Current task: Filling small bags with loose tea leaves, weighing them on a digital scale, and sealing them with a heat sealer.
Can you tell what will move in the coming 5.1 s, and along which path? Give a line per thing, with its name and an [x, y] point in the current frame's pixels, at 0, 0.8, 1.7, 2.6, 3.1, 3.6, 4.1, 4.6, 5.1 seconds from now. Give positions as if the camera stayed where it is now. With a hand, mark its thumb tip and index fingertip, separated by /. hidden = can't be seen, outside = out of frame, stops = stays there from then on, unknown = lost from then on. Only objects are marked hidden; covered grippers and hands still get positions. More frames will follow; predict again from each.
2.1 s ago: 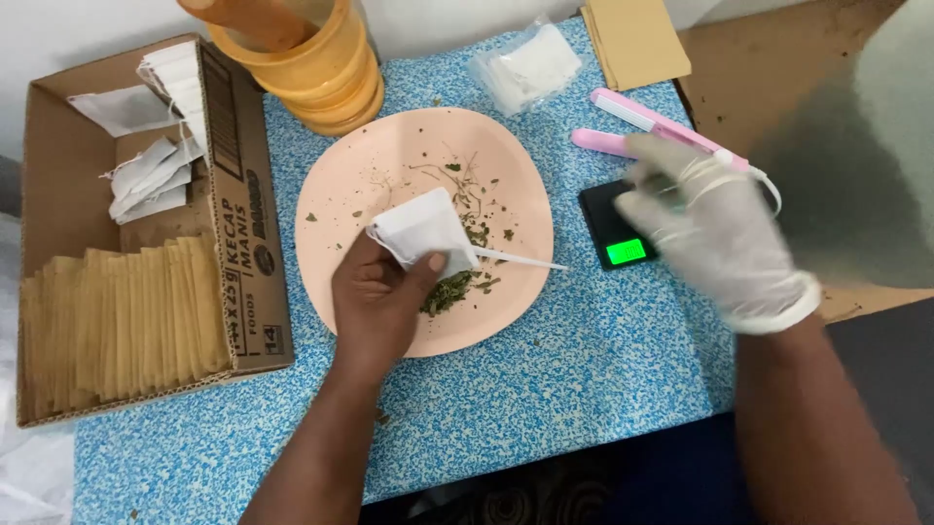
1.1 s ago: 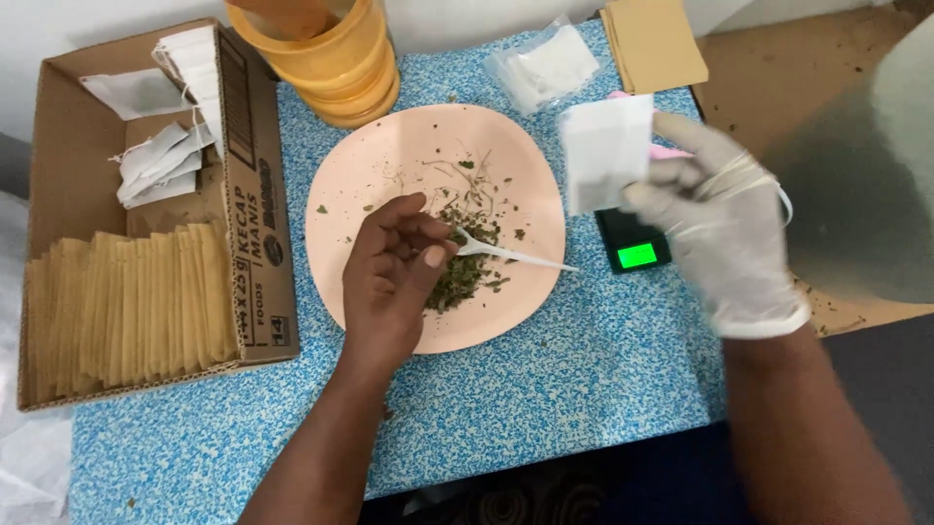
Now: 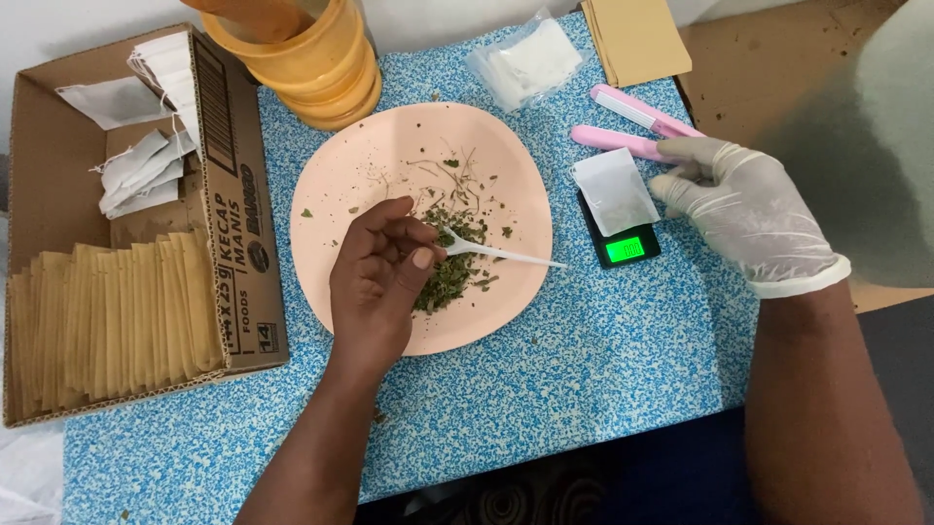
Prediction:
white drawstring tea bag: [616, 191] [616, 191] [616, 191] [616, 191] [616, 187] [441, 222] [311, 200] [291, 201] [272, 206]
white plastic spoon: [489, 251] [489, 251] [489, 251] [489, 251] [489, 251] [476, 249] [463, 247] [464, 240] [407, 225]
left hand: [424, 252]/[410, 208] [421, 250]/[407, 205] [422, 252]/[407, 207] [420, 250]/[403, 206] [356, 227]/[337, 186] [426, 261]/[403, 195] [316, 215]/[302, 188] [299, 213]/[288, 192] [278, 216]/[286, 199]
right hand: [653, 192]/[647, 144] [669, 182]/[650, 155] [668, 183]/[652, 158] [645, 188]/[643, 153] [638, 190]/[646, 138] [469, 242]/[463, 178] [473, 259]/[483, 238] [475, 257]/[491, 238] [413, 231]/[418, 216]

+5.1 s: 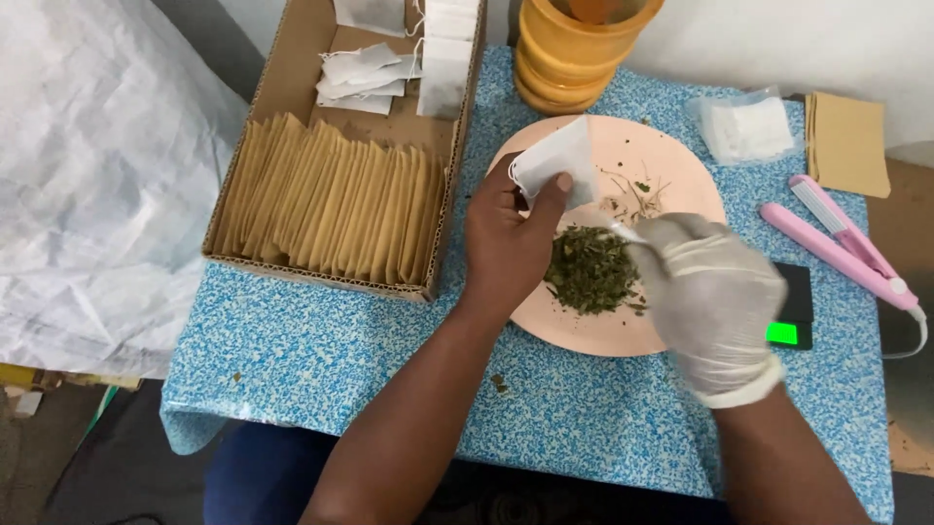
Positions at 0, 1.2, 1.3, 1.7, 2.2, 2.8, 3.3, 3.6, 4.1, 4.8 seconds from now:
white drawstring tea bag: [556, 166] [582, 182] stops
white plastic spoon: [619, 229] [640, 300] [639, 298] [666, 282] [642, 308] [637, 280] [608, 318] [625, 278] [651, 333] [626, 302]
left hand: [563, 178]/[561, 165] [584, 188]/[583, 187] [587, 189]/[583, 189] [588, 189]/[587, 192] [589, 189]/[588, 184] [590, 189]/[588, 190] [588, 191]/[590, 187] [591, 190]/[591, 180] [589, 189]/[585, 200] [588, 190]/[588, 190]
right hand: [630, 238]/[640, 227] [677, 319]/[667, 295] [675, 314]/[667, 292] [706, 301]/[699, 280] [682, 317]/[671, 302] [672, 298]/[656, 279] [648, 325]/[629, 311] [656, 288]/[648, 274] [701, 348]/[681, 328] [653, 310]/[645, 296]

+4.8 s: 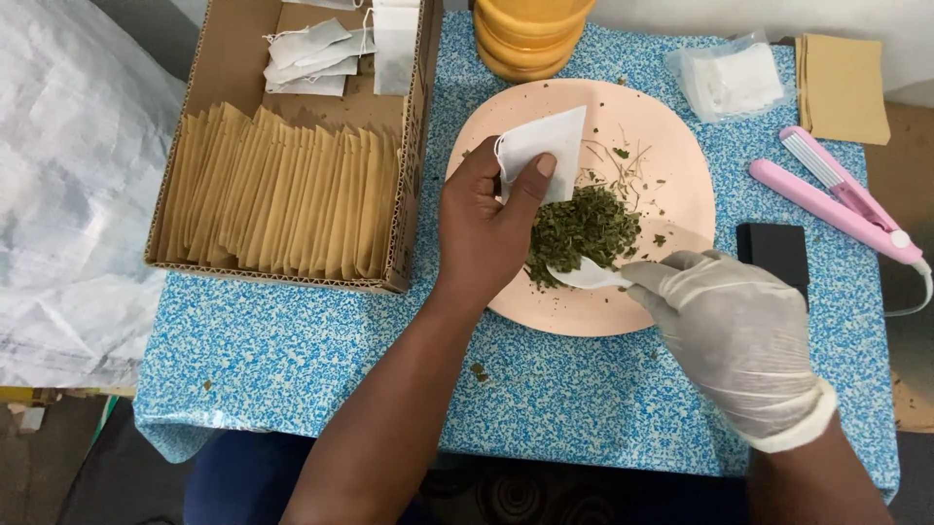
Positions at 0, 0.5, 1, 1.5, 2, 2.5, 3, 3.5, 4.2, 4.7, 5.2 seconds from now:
white drawstring tea bag: [543, 155] [549, 167] [553, 167] [555, 167] [557, 169] [554, 165] [607, 218] [624, 253] [626, 251] [634, 240] [586, 188]
white plastic spoon: [607, 277] [619, 282] [636, 254] [619, 291] [592, 270] [614, 265] [715, 225] [712, 231] [699, 238] [692, 217] [683, 213]
left hand: [544, 161]/[546, 161] [552, 166]/[514, 193] [553, 167]/[512, 199] [556, 167]/[512, 197] [557, 167]/[509, 201] [551, 166]/[515, 197] [593, 216]/[554, 232] [606, 245]/[577, 261] [616, 248]/[590, 264] [620, 240]/[624, 237] [577, 185]/[588, 190]
right hand: [633, 285]/[625, 270] [654, 295]/[644, 272] [670, 279]/[666, 256] [660, 307]/[652, 288] [623, 289]/[608, 264] [648, 282]/[640, 267] [759, 251]/[768, 224] [754, 259]/[761, 227] [738, 267]/[751, 234] [741, 246]/[751, 221] [723, 237]/[718, 212]

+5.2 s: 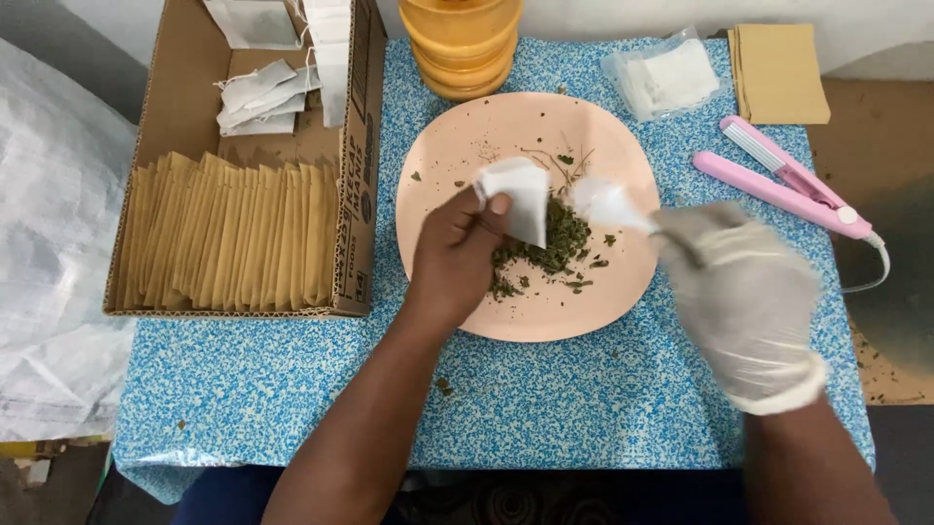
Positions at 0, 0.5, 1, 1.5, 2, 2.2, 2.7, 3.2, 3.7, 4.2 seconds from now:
white drawstring tea bag: [515, 200] [538, 209] [565, 232] [571, 224] [564, 227] [563, 229] [554, 234] [537, 223] stops
white plastic spoon: [622, 213] hidden hidden hidden hidden hidden hidden [577, 267] stops
left hand: [501, 198]/[521, 200] [545, 228]/[538, 194] [582, 268]/[572, 218] [534, 218]/[528, 203] [529, 214]/[518, 209] [544, 225]/[530, 221] [559, 235]/[536, 181] [539, 226]/[525, 204] stops
right hand: [656, 233]/[652, 209] [563, 249]/[589, 216] [573, 246]/[583, 236] [581, 238]/[588, 234] [575, 238]/[583, 235] [567, 246]/[575, 242] [569, 247]/[569, 241] [753, 201]/[734, 176] [763, 236]/[730, 212] [748, 242]/[732, 219]

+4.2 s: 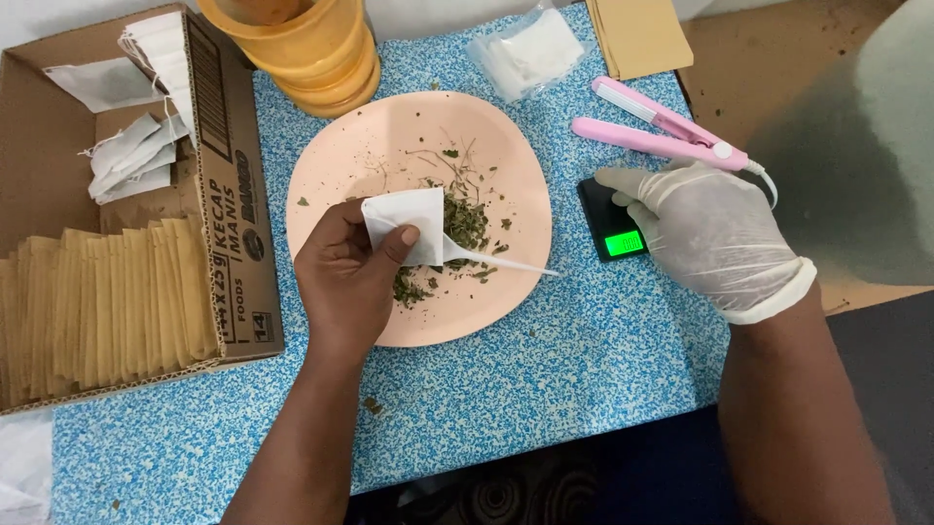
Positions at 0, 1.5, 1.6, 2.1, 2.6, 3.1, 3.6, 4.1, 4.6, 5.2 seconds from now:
white drawstring tea bag: [406, 227] [405, 227] [406, 228] [409, 231] [409, 228] [410, 229] [418, 234] [435, 238] [586, 144] [623, 179]
left hand: [409, 232]/[389, 209] [410, 232]/[390, 211] [411, 232]/[390, 213] [415, 236]/[395, 213] [415, 236]/[395, 213] [415, 235]/[395, 212] [424, 237]/[401, 215] [437, 245]/[418, 210] [389, 222]/[370, 181] [394, 220]/[368, 182]
right hand: [621, 200]/[607, 179] [668, 205]/[646, 165] [663, 213]/[657, 186] [659, 228]/[652, 191] [652, 230]/[650, 182] [651, 229]/[649, 182] [497, 249]/[491, 198] [447, 265]/[440, 208] [599, 185]/[614, 93] [648, 208]/[642, 142]

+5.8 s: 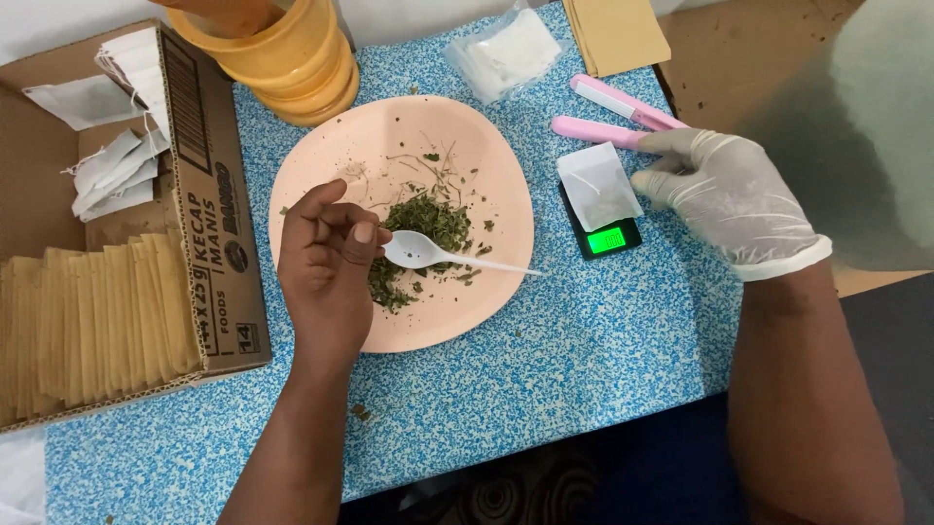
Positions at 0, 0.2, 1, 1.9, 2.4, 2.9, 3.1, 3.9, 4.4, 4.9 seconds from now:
right hand: [638, 186]/[622, 146] [653, 169]/[638, 152] [651, 166]/[637, 151] [651, 165]/[636, 153] [652, 164]/[636, 152] [651, 165]/[637, 148] [650, 165]/[636, 150] [651, 165]/[636, 151] [649, 165]/[636, 150] [620, 156]/[625, 124]

